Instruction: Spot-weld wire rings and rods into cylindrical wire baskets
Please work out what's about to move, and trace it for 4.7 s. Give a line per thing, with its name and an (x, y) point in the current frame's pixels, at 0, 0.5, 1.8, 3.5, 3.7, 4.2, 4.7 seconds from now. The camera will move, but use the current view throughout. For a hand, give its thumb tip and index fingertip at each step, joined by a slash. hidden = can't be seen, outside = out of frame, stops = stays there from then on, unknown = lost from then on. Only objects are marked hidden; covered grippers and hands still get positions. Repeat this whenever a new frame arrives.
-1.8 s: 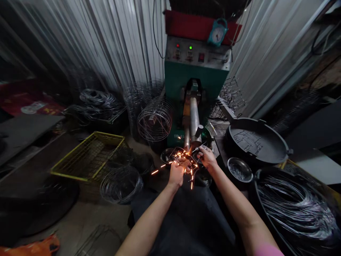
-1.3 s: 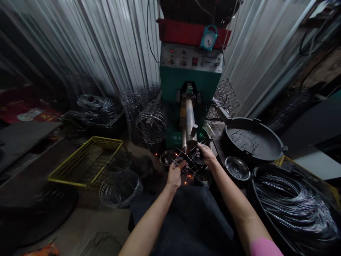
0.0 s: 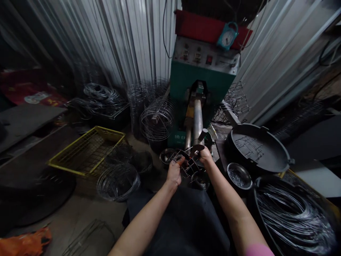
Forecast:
wire basket with arched handle: (190, 163) (186, 166) (186, 180) (182, 206) (184, 201) (186, 197) (185, 198)
right hand: (195, 142)/(197, 147) (198, 147)/(199, 150) (215, 180)/(219, 169) (197, 169)/(192, 162) (197, 163)/(193, 159) stops

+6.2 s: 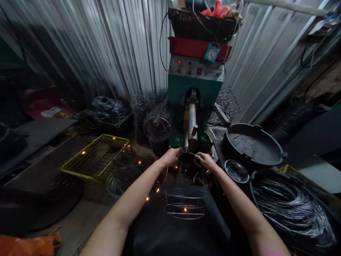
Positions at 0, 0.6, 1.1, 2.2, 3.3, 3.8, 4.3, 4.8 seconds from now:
wire basket with arched handle: (185, 188) (184, 188) (184, 186) (183, 190) hidden hidden hidden (177, 193)
left hand: (181, 155)/(183, 156) (158, 190)/(163, 206) (165, 203)/(170, 209) (165, 209)/(165, 207) unknown

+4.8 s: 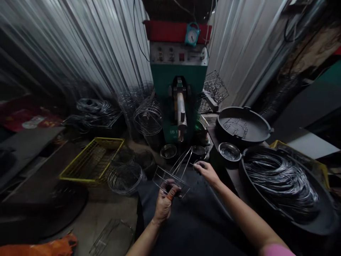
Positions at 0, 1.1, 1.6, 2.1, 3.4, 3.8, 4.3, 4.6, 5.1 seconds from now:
wire basket with arched handle: (174, 176) (172, 168) (172, 162) (171, 157) (172, 156) (173, 157) (170, 154) (168, 153) (173, 162)
small bent wire piece: (194, 165) (184, 155) (184, 149) (184, 144) (186, 139) (185, 140) (184, 138) (183, 140) hidden
left hand: (176, 188)/(172, 182) (173, 176)/(170, 173) (173, 168)/(170, 166) (172, 161)/(170, 159) (171, 154)/(170, 155) (169, 153)/(168, 154) (165, 149)/(164, 151) (165, 148)/(164, 150) (163, 160)/(163, 160)
right hand: (195, 165)/(196, 170) (185, 155)/(185, 159) (185, 149)/(184, 152) (185, 144)/(184, 147) (187, 141)/(186, 140) (187, 140)/(186, 140) (186, 139)/(183, 139) (186, 139)/(184, 140) (199, 155)/(197, 156)

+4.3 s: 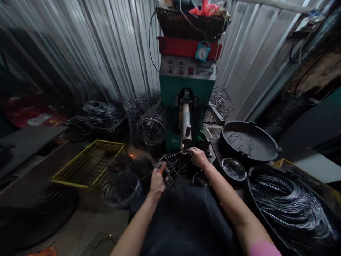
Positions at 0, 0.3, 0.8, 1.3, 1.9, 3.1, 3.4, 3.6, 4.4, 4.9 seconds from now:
wire basket with arched handle: (171, 168) (169, 167) (174, 178) (184, 197) (177, 205) (175, 203) (175, 203) (174, 199) (171, 206) (171, 199)
small bent wire piece: hidden hidden hidden hidden hidden hidden hidden hidden (208, 203) (188, 185)
left hand: (166, 163)/(165, 164) (166, 162)/(164, 164) (163, 175)/(163, 175) (161, 195)/(160, 196) (152, 211)/(169, 205) (174, 210)/(168, 203) (171, 205)/(165, 201) (172, 203)/(168, 197) (169, 214)/(167, 209) (167, 213)/(165, 208)
right hand: (188, 153)/(186, 152) (188, 153)/(186, 153) (201, 172)/(200, 172) (200, 227)/(193, 219) (192, 223)/(191, 221) (230, 170)/(230, 169) (232, 168)/(232, 167) (233, 169)/(232, 168) (207, 202)/(209, 205) (190, 185)/(191, 192)

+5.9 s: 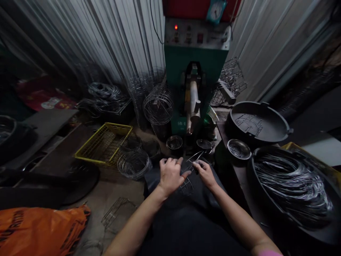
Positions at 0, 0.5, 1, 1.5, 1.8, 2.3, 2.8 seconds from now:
wire basket with arched handle: (185, 175) (184, 172) (186, 165) (183, 154) (183, 151) stops
small bent wire piece: (192, 163) (194, 157) (194, 151) (194, 139) (194, 135) (194, 137) hidden
left hand: (189, 171)/(183, 159) (193, 162)/(188, 160) (193, 155)/(189, 154) (193, 144)/(189, 142) (194, 139)/(189, 137) (194, 138)/(189, 137) (191, 135)/(187, 135)
right hand: (193, 162)/(195, 168) (195, 157)/(194, 162) (195, 149)/(194, 156) (195, 139)/(193, 144) (195, 134)/(194, 139) (195, 140)/(192, 142) (189, 156)/(185, 156)

